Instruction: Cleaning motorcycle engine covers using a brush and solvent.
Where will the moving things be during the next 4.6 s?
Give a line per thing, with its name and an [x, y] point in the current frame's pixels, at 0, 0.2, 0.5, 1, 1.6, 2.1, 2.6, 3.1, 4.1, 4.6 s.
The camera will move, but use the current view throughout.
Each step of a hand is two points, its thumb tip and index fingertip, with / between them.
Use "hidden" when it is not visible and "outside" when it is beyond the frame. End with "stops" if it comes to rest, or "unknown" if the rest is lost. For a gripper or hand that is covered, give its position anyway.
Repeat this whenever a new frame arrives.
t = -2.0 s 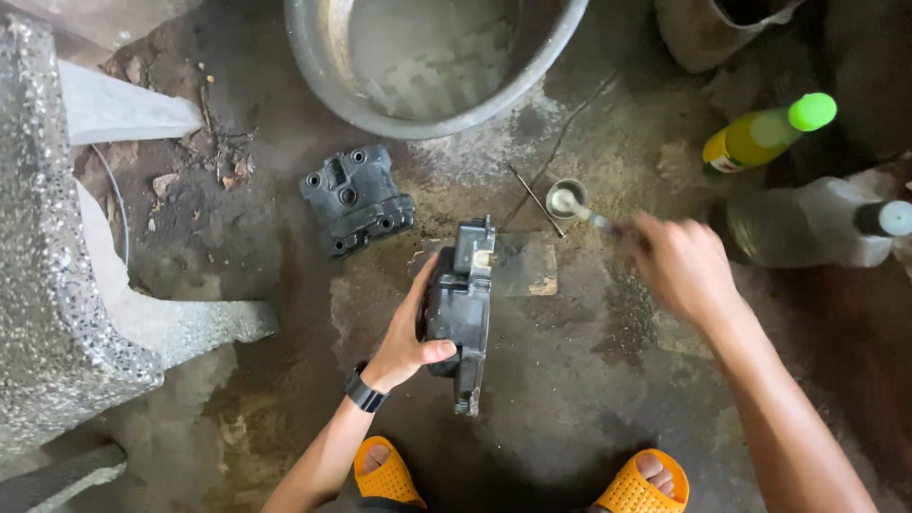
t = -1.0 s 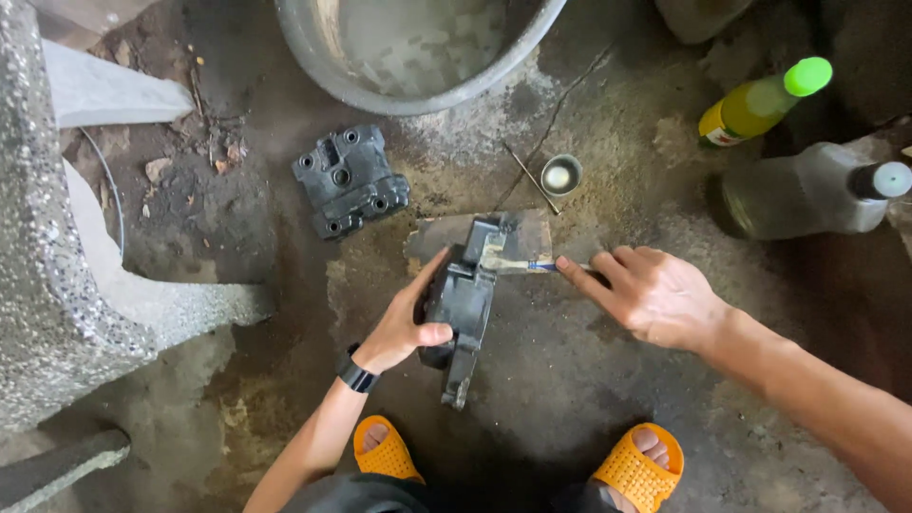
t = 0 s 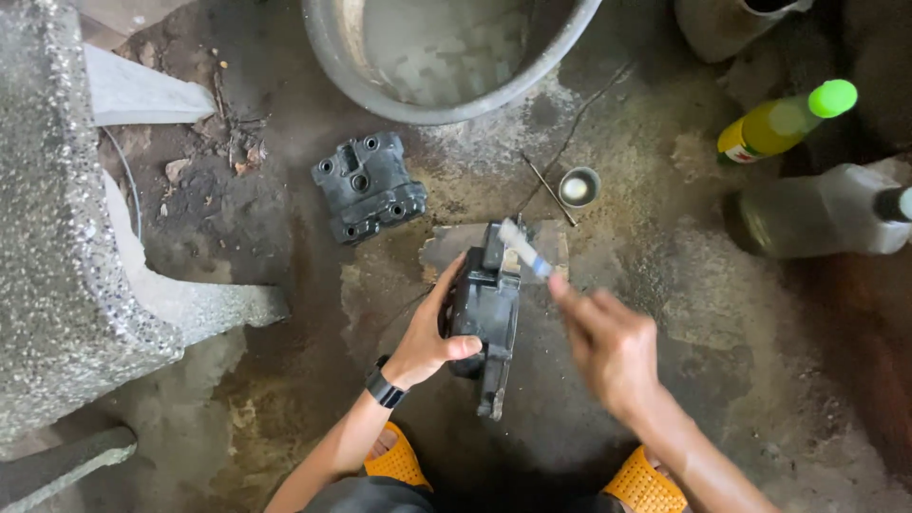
black rounded engine side cover: [486, 313] [492, 315] [487, 309] [485, 309] [486, 322] [483, 312] [469, 324] [481, 297] [473, 290] [458, 278]
white and blue toothbrush: [536, 262] [544, 255] [537, 270] [534, 277] [561, 297] [551, 312] [537, 299] [531, 283] [533, 279] [605, 197]
left hand: [477, 344]/[463, 255] [482, 348]/[466, 256] [478, 338]/[460, 252] [477, 342]/[458, 253] [476, 362]/[458, 262] [480, 360]/[451, 253] [435, 356]/[460, 265] [479, 340]/[447, 243] [473, 330]/[440, 239] [458, 308]/[424, 234]
right hand: [570, 307]/[556, 278] [574, 303]/[561, 270] [570, 316]/[554, 286] [566, 324]/[558, 303] [634, 347]/[577, 299] [581, 336]/[567, 320] [603, 327]/[565, 307] [576, 325]/[554, 290] [585, 312]/[556, 286] [627, 211]/[627, 208]

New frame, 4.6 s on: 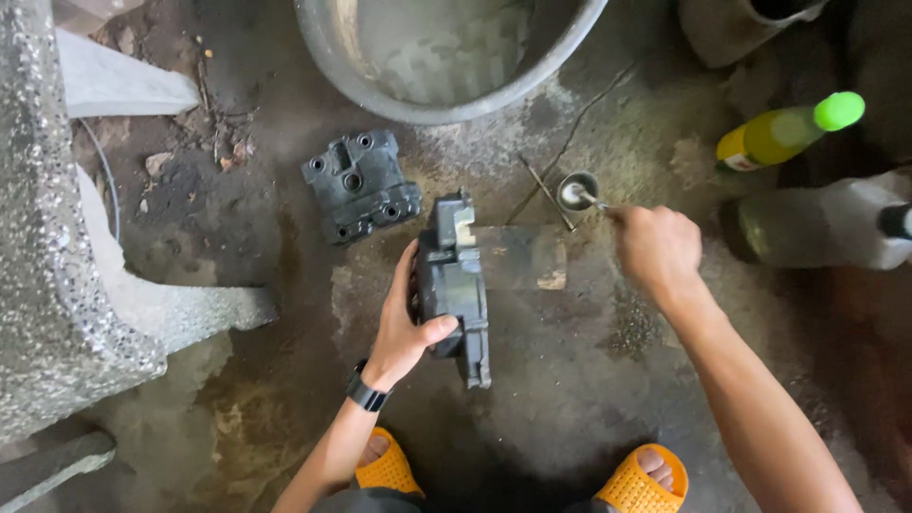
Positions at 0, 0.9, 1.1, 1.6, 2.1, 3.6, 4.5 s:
black rounded engine side cover: [452, 288] [470, 293] [465, 287] [479, 302] [460, 286] [442, 261] [425, 242]
white and blue toothbrush: [598, 205] [511, 278] [511, 322] [529, 295] [520, 339] [505, 299] [506, 314]
left hand: [452, 320]/[415, 241] [473, 329]/[431, 242] [471, 323]/[425, 238] [484, 349]/[444, 247] [467, 327]/[422, 239] [445, 288]/[396, 225] [431, 271]/[382, 213]
right hand: [620, 220]/[619, 216] [559, 329]/[538, 293] [559, 358]/[533, 329] [582, 327]/[547, 295] [562, 376]/[538, 345] [557, 327]/[529, 309] [547, 337]/[526, 321]

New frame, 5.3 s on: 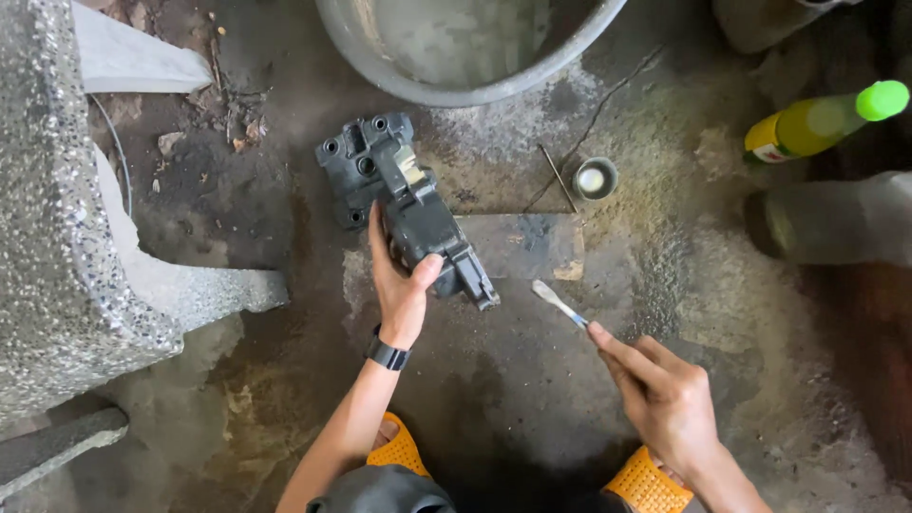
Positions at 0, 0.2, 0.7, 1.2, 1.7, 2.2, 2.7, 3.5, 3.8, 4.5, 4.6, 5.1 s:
black rounded engine side cover: [426, 225] [440, 228] [451, 229] [450, 234] [468, 228] [463, 226] [492, 224] [503, 230] stops
white and blue toothbrush: [573, 315] [503, 288] [516, 278] [625, 203] [621, 161] [606, 163] [622, 204] [554, 277] [549, 286] [559, 275] [556, 267] [549, 297]
left hand: [441, 252]/[376, 201] [457, 261]/[386, 199] [465, 256]/[399, 200] [482, 259]/[408, 196] [497, 275]/[426, 196] [492, 244]/[411, 185] [520, 238]/[443, 183] [519, 284]/[469, 194] stops
right hand: [606, 362]/[594, 327] [561, 331]/[537, 298] [575, 317]/[541, 290] [654, 236]/[652, 227] [652, 179]/[635, 167] [633, 184]/[621, 172] [647, 244]/[639, 219] [571, 317]/[571, 288] [576, 320]/[563, 290] [576, 302]/[571, 279] [563, 291]/[551, 285] [570, 350]/[568, 314]

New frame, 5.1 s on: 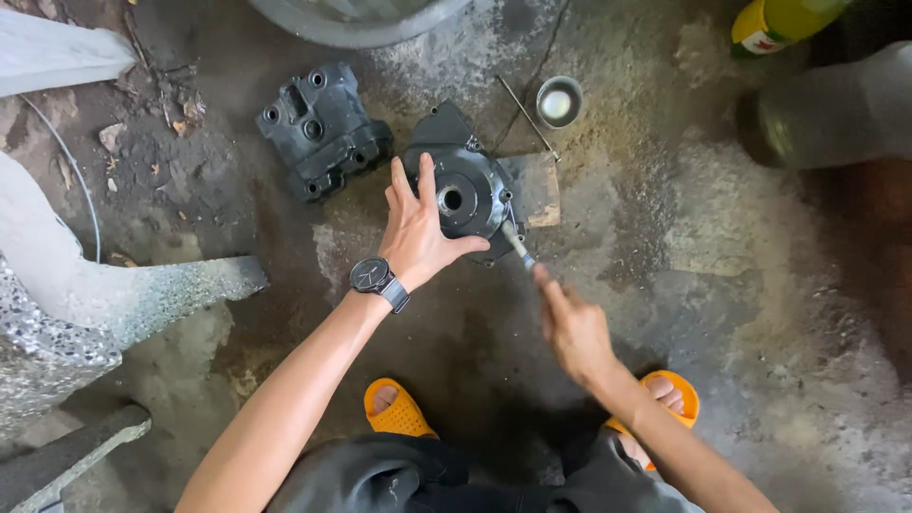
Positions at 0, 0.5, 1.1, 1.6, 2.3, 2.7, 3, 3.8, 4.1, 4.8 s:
white and blue toothbrush: [523, 252] [515, 268] [590, 242] [555, 126] [519, 234] [518, 186] [512, 180] [528, 183] [540, 203] [536, 234]
left hand: [484, 249]/[417, 154] [480, 246]/[414, 155] [405, 249]/[507, 206] [462, 252]/[463, 141] [477, 246]/[466, 141] stops
right hand: [550, 305]/[544, 269] [543, 315]/[534, 274] [601, 288]/[607, 256] [585, 142]/[568, 133] [536, 268]/[529, 236] [544, 237]/[532, 202] [538, 232]/[526, 196] [561, 244]/[550, 211] [557, 238]/[556, 212] [542, 267]/[543, 237]

